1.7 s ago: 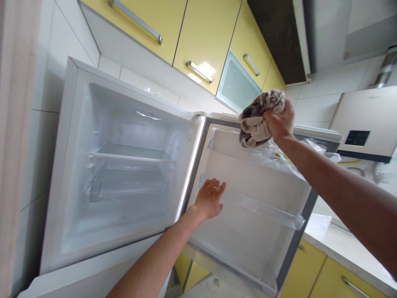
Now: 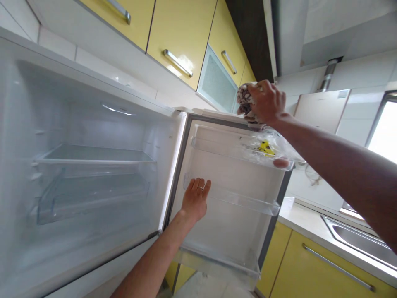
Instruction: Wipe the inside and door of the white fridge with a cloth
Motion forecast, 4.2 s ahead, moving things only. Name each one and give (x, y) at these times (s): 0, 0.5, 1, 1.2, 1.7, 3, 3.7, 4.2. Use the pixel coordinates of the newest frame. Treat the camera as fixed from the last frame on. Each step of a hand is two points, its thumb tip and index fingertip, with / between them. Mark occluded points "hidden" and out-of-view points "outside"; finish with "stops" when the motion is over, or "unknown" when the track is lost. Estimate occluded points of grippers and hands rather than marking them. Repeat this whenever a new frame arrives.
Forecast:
brown and cream patterned cloth: (249, 104) (314, 102) (339, 165) (325, 191) (290, 207) (214, 253) (43, 267) outside
left hand: (202, 201)/(209, 182) (203, 200)/(209, 181) (203, 201)/(208, 180) (203, 201)/(209, 181) (208, 199)/(208, 185) (194, 231)/(192, 205) (39, 276)/(49, 253) outside
right hand: (252, 102)/(247, 88) (315, 98)/(325, 72) (345, 157)/(360, 138) (329, 183)/(330, 163) (292, 201)/(289, 183) (218, 248)/(222, 231) outside/(61, 242) outside

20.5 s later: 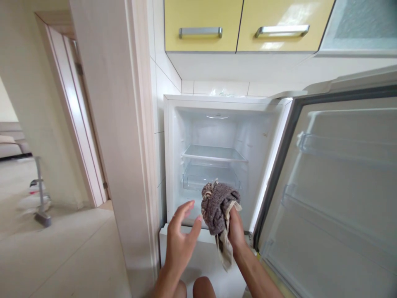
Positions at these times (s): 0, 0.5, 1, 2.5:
brown and cream patterned cloth: (220, 212) (207, 182) (201, 189) hidden
left hand: (198, 215)/(195, 203) (219, 201)/(198, 182) (204, 191)/(199, 187) unknown
right hand: (224, 200)/(221, 200) (225, 202)/(213, 182) (217, 212)/(206, 192) (212, 199)/(206, 186)

